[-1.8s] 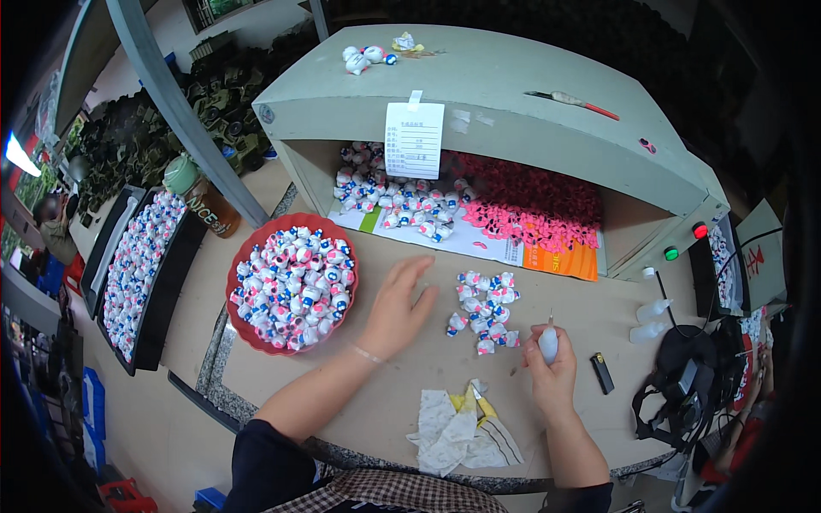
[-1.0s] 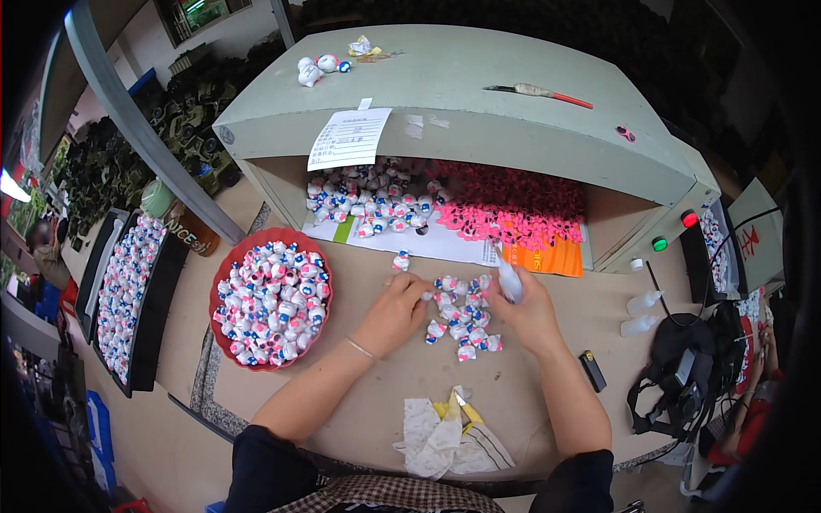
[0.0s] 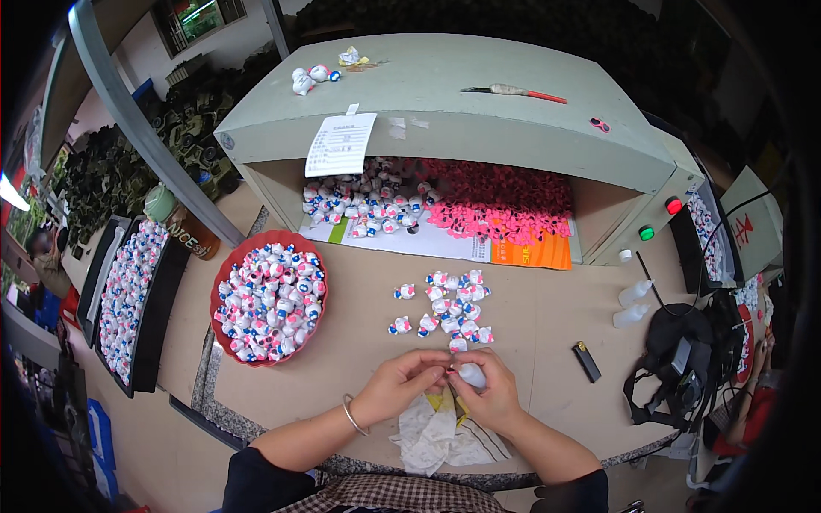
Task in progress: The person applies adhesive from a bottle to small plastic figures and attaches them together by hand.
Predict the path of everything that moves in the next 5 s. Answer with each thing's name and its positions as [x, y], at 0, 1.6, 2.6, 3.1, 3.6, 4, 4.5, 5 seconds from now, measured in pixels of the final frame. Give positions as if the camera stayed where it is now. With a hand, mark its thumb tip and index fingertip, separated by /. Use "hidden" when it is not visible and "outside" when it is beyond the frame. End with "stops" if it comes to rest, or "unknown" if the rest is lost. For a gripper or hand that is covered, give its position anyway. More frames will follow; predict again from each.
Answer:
white and blue cat figure: [400, 326] [403, 367] [405, 368] [405, 368] [405, 368] [402, 367] [408, 370] [409, 370]
tiny pink plastic piece: [450, 369] [475, 358] stops
left hand: [437, 371]/[448, 359] [402, 377]/[407, 355] [404, 381]/[411, 358] [404, 381]/[410, 358] [404, 381]/[411, 358] [403, 380]/[408, 356] [411, 386]/[414, 360] [412, 386]/[414, 360]
right hand: [457, 376]/[465, 354] [479, 387]/[485, 375] [471, 387]/[480, 376] [469, 388]/[478, 378] [468, 389]/[476, 380] [470, 389]/[481, 379] [468, 389]/[477, 380] [464, 393]/[474, 383]

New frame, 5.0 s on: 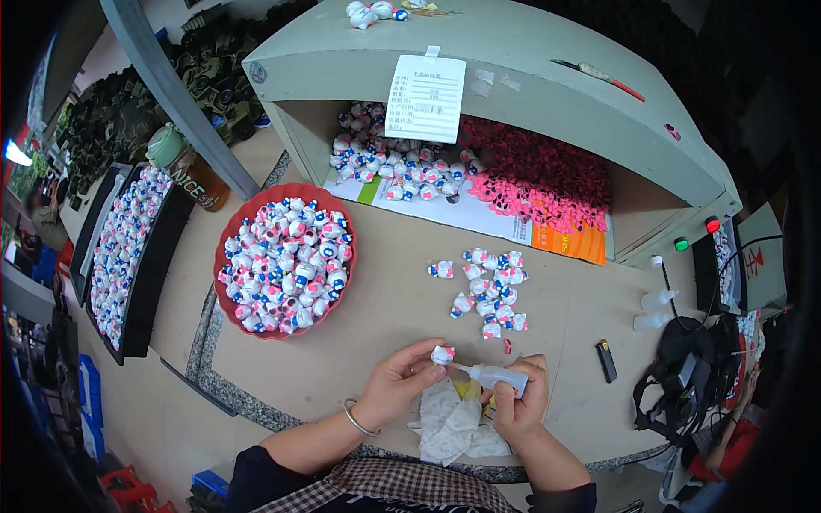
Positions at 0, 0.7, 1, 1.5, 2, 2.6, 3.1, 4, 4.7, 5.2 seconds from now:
small translucent glue bottle: [500, 377] [573, 350] [550, 335] [507, 363] [526, 364] [521, 372] [508, 388] [487, 380] [515, 368] [533, 349]
white and blue cat figure: [443, 355] [437, 352] [434, 348] [434, 349] [455, 384] [446, 369] [449, 364] [451, 371] [306, 264] hidden
tiny pink plastic piece: [507, 346] [507, 346] [507, 346] [503, 355] [499, 364] [483, 379] [466, 376] [454, 376] hidden hidden
left hand: [439, 371]/[442, 342] [433, 368]/[436, 339] [430, 363]/[433, 335] [428, 363]/[431, 334] [444, 397]/[459, 369] [438, 385]/[451, 357] [445, 380]/[450, 350] [442, 378]/[455, 356] [304, 279]/[327, 266] [447, 285]/[456, 266]
right hand: [495, 383]/[507, 373] [557, 352]/[568, 337] [535, 333]/[538, 326] [507, 365]/[513, 353] [499, 371]/[497, 359] [493, 374]/[491, 372] [477, 384]/[477, 378] [458, 382]/[464, 369] [490, 367]/[500, 344] [517, 357]/[523, 330]

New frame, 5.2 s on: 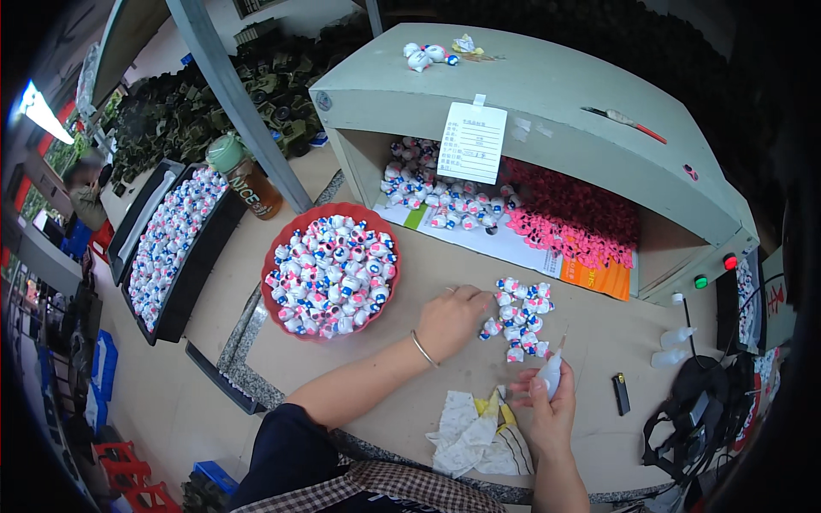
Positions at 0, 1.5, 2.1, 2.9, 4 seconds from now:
small translucent glue bottle: [550, 374] [522, 395] [518, 395] [522, 397] [555, 372]
left hand: [478, 309]/[488, 292] [450, 378]/[462, 358] [452, 379]/[464, 360] [455, 384]/[464, 361] [456, 388]/[463, 362]
right hand: [535, 380]/[543, 356] [520, 397]/[527, 387] [509, 398]/[523, 388] [514, 400]/[525, 392] [549, 377]/[560, 368]

